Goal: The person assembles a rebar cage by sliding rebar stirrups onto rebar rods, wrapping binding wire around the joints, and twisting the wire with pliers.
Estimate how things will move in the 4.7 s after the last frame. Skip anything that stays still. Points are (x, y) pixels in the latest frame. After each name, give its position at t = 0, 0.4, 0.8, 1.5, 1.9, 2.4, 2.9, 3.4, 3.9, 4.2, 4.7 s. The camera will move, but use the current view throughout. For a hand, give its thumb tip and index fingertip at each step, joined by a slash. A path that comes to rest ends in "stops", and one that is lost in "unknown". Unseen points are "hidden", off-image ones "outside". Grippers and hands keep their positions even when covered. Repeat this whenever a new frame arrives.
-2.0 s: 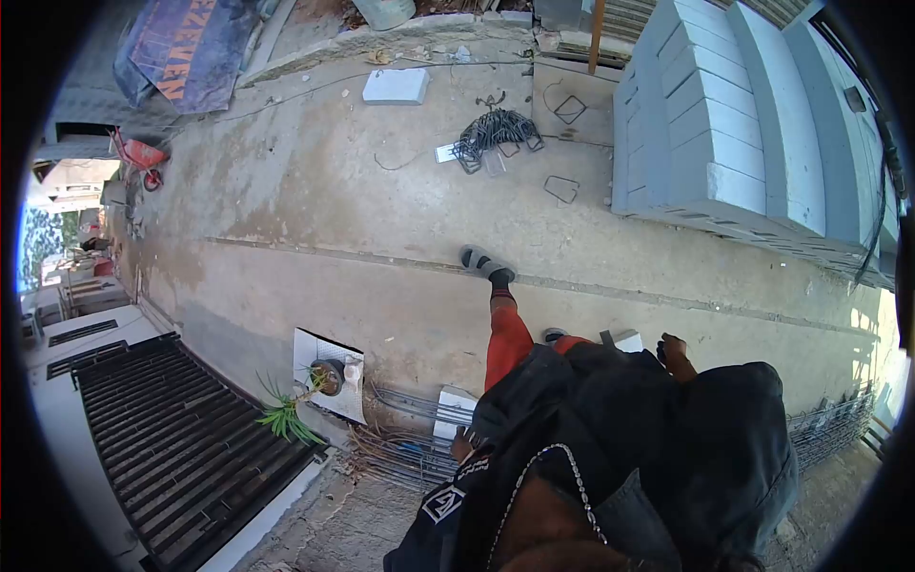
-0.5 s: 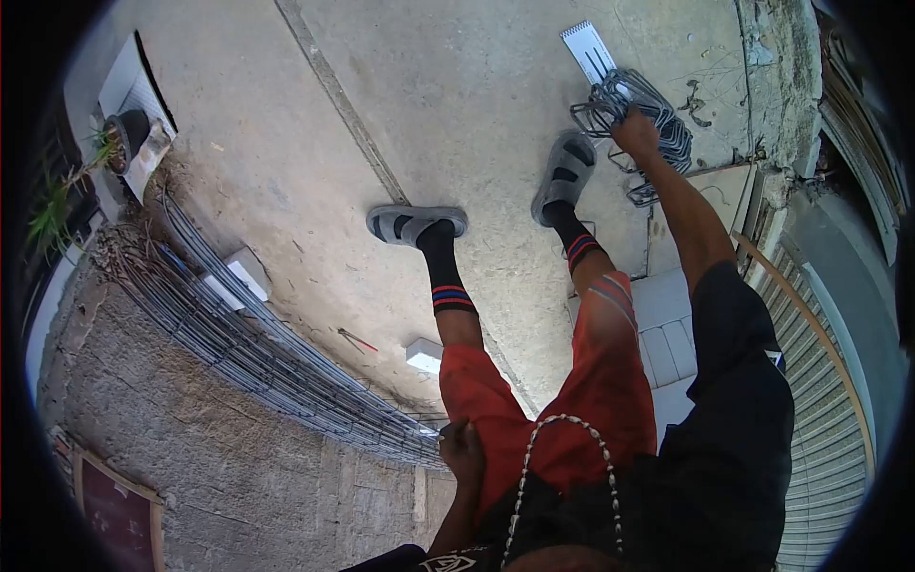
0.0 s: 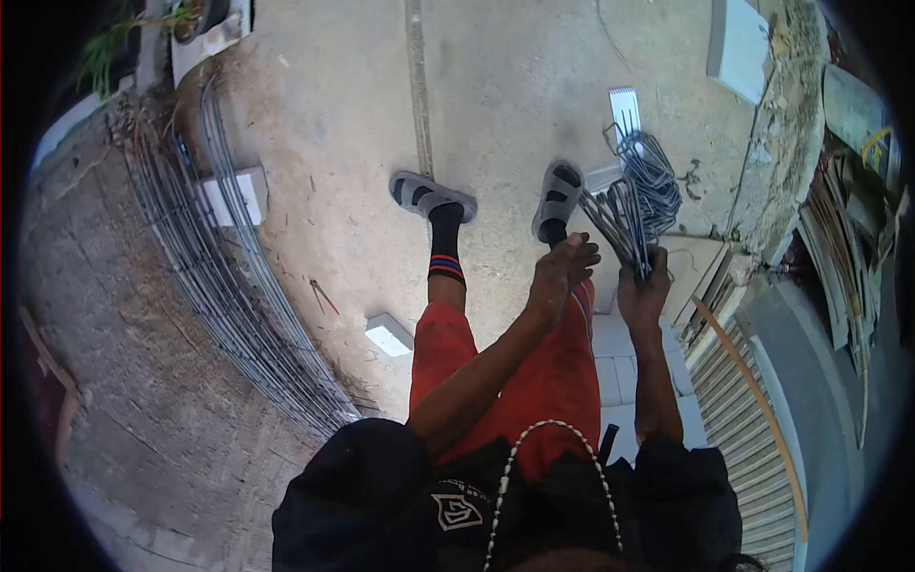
bunch of rectangular rebar stirrups: (618, 226) (525, 475) outside (221, 504) (191, 445) (123, 387) (130, 357) (169, 255) (230, 197) (205, 191) (200, 218)
left hand: (568, 245)/(586, 246) (544, 483)/(550, 448) outside (215, 506)/(211, 495) (185, 439)/(183, 437) (116, 388)/(117, 385) (124, 361)/(127, 353) (159, 261)/(167, 251) (220, 196)/(233, 187) (201, 201)/(207, 192) (196, 217)/(204, 205)
right hand: (628, 266)/(640, 251) (542, 515)/(556, 496) outside (220, 525)/(222, 511) (184, 460)/(179, 449) (112, 389)/(110, 382) (127, 378)/(128, 371) (167, 264)/(171, 262) (244, 124)/(247, 120) (236, 143)/(233, 136) (215, 202)/(218, 197)

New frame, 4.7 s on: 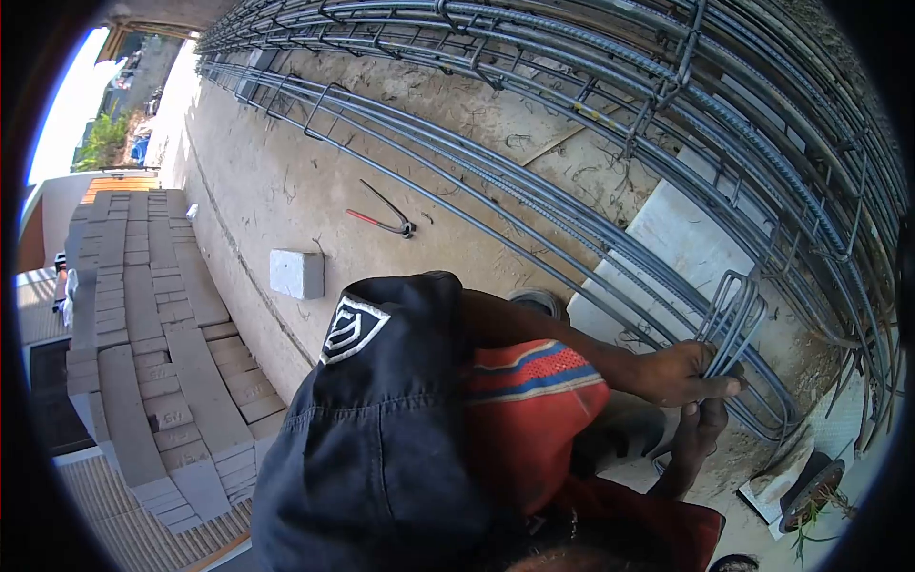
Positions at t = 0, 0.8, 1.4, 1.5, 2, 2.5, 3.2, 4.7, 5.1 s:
bunch of rectangular rebar stirrups: (729, 329) (707, 348) (670, 301) (667, 303) (670, 320) (681, 333) (696, 344) (794, 470) (800, 460)
bundle of long hooked rebar rods: (500, 200) (500, 200) (500, 200) (500, 200) (500, 200) (500, 200) (500, 200) (645, 311) (661, 319)
left hand: (732, 387)/(714, 399) (694, 418)/(684, 400) (669, 401)/(666, 379) (667, 403)/(663, 378) (669, 409)/(659, 384) (671, 416)/(663, 396) (682, 433)/(675, 410) (760, 368)/(723, 362) (755, 355)/(722, 367)
right hand: (685, 401)/(691, 378) (698, 402)/(686, 381) (674, 383)/(665, 362) (675, 387)/(667, 367) (683, 412)/(674, 388) (674, 393)/(665, 378) (682, 404)/(670, 389) (780, 491)/(771, 485) (784, 480)/(777, 474)

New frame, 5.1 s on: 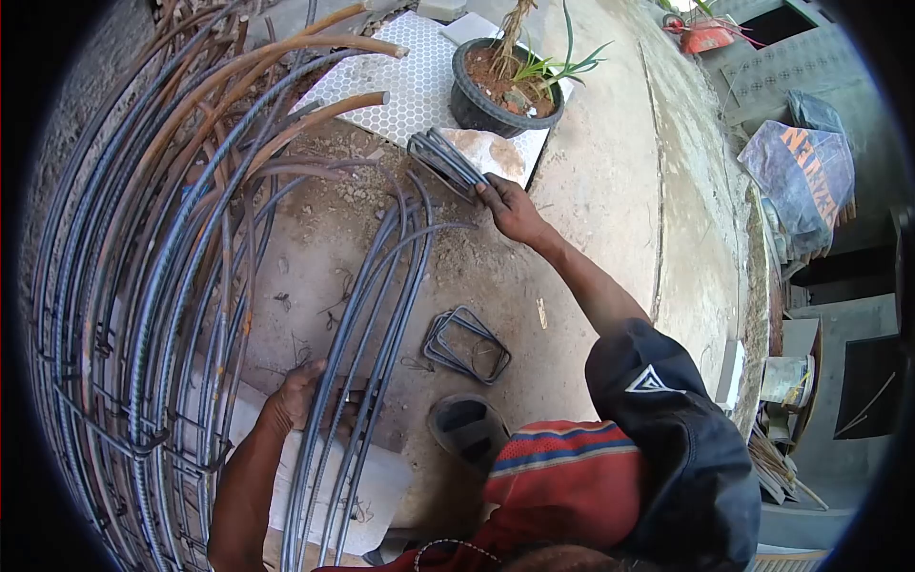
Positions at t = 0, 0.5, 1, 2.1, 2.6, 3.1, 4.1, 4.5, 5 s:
bunch of rectangular rebar stirrups: (449, 164) (450, 169) (443, 178) (453, 185) (443, 177) (445, 180) (441, 190) (446, 189) (498, 210)
bundle of long hooked rebar rods: (350, 379) (363, 403) (388, 403) (391, 410) (391, 400) (415, 404) (399, 402) (416, 402) (391, 412)
left hand: (317, 358)/(350, 383) (347, 379)/(392, 391) (368, 411)/(411, 407) (382, 404)/(409, 407) (375, 397)/(404, 398) (394, 420)/(408, 408) (392, 404)/(406, 397) (402, 415)/(412, 404) (391, 417)/(409, 409)
right hand: (480, 186)/(475, 195) (481, 180)/(476, 194) (478, 162)/(478, 179) (483, 177)/(477, 201) (470, 182)/(454, 194) (472, 171)/(468, 195) (457, 171)/(458, 189) (469, 166)/(465, 185) (522, 217)/(526, 227)

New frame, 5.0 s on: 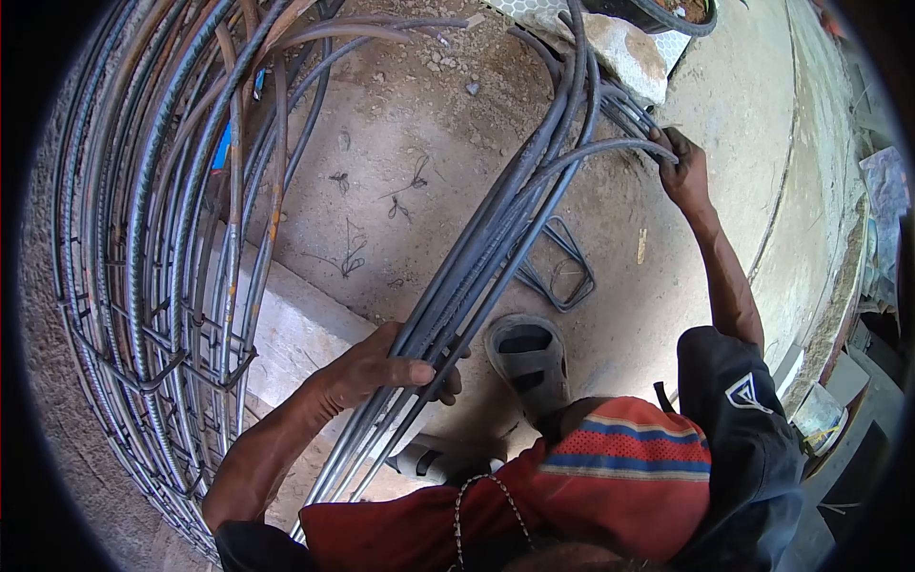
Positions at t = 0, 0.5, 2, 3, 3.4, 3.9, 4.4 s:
bunch of rectangular rebar stirrups: (623, 114) (661, 201) (566, 57) (584, 88) (583, 85) (557, 78) (530, 80)
bundle of long hooked rebar rods: (450, 307) (439, 312) (454, 312) (448, 304) (445, 313) (424, 298) (406, 282)
left hand: (429, 379)/(461, 346) (445, 304)/(457, 327) (466, 343)/(455, 342) (425, 292)/(444, 343) (433, 302)/(444, 346) (427, 308)/(425, 333) (388, 286)/(417, 302)
right hand: (652, 133)/(653, 146) (685, 230)/(676, 227) (579, 8)/(599, 35) (640, 96)/(640, 113) (620, 112)/(619, 104) (602, 112)/(602, 94) (561, 101)/(574, 84)

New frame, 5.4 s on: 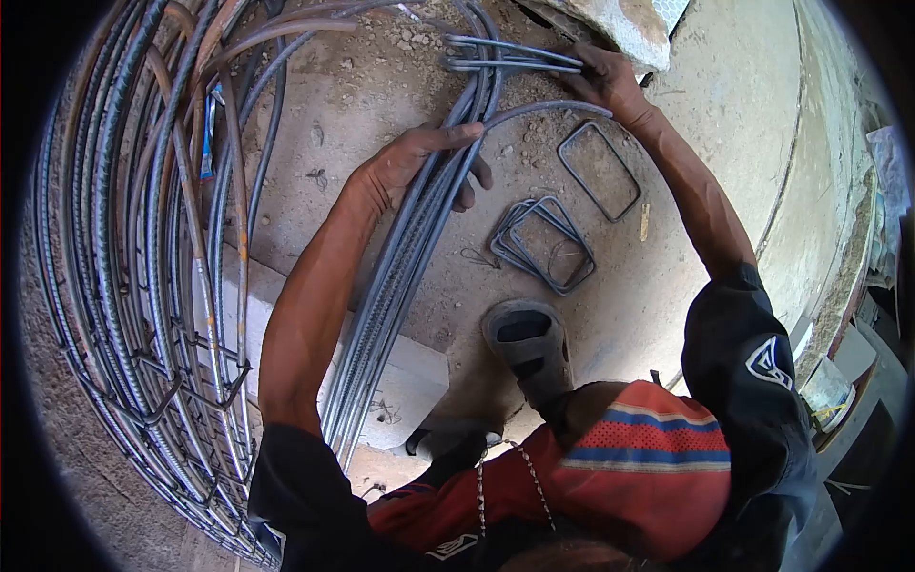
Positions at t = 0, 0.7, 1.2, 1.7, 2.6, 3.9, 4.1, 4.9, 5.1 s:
bunch of rectangular rebar stirrups: (515, 56) (517, 52) (525, 60) (521, 68) (519, 85) (569, 87) (572, 81) (622, 99) (625, 119)
bundle of long hooked rebar rods: (400, 265) (404, 279) (420, 270) (430, 253) (450, 244) (436, 312) stops
left hand: (479, 123)/(490, 146) (522, 91)/(506, 105) (529, 97)/(512, 109) (525, 93)/(511, 102) (518, 126)/(491, 124) (578, 118)/(581, 108) (588, 127)/(584, 125) (597, 108)/(586, 100) (596, 115)/(582, 88)
right hand: (560, 74)/(559, 56) (566, 70)/(557, 49) (571, 80)/(570, 64) (568, 94)/(571, 74) (547, 128)/(539, 118) (649, 100)/(627, 87) (638, 84)/(623, 77) (657, 107)/(651, 93) (662, 131)/(661, 112)

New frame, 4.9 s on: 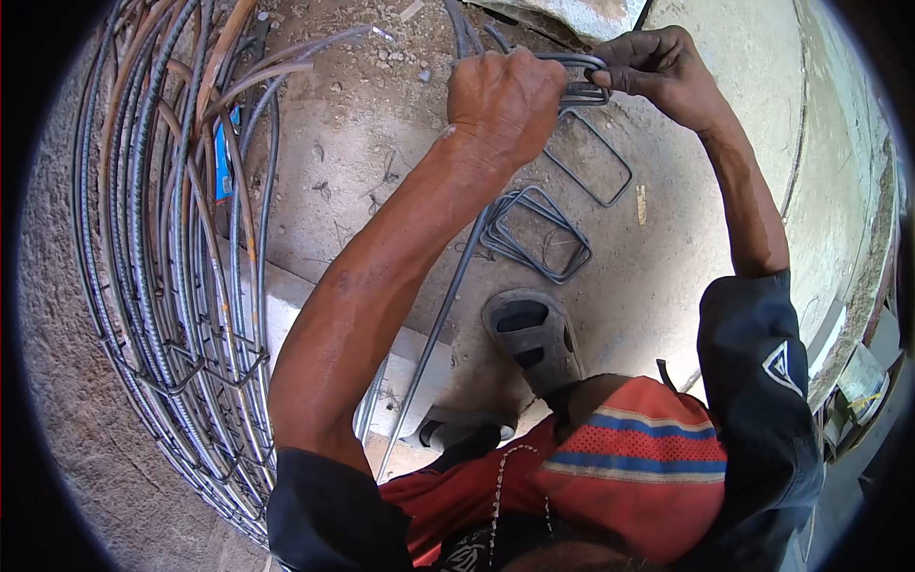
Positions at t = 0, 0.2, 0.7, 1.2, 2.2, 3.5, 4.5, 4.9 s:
bunch of rectangular rebar stirrups: (565, 79) (568, 96) (483, 135) (426, 352) (405, 363) stops
bundle of long hooked rebar rods: (422, 307) (422, 307) (422, 307) (369, 395) (396, 315) (399, 298) (427, 285) (422, 277)
rectangular rebar stirrup: hidden hidden hidden hidden (549, 230) outside (494, 57) (521, 74)
left hand: (542, 92)/(529, 86) (542, 99)/(521, 76) (426, 117)/(406, 97) (391, 321)/(376, 301) (446, 255)/(420, 230) (456, 222)/(458, 237) (460, 244)/(471, 242) (458, 230)/(467, 232)
right hand: (603, 78)/(596, 66) (604, 100)/(602, 82) (523, 181)/(518, 153) (462, 381)/(445, 365) (589, 232)/(595, 228) outside (554, 56)/(541, 40) (575, 75)/(580, 63)

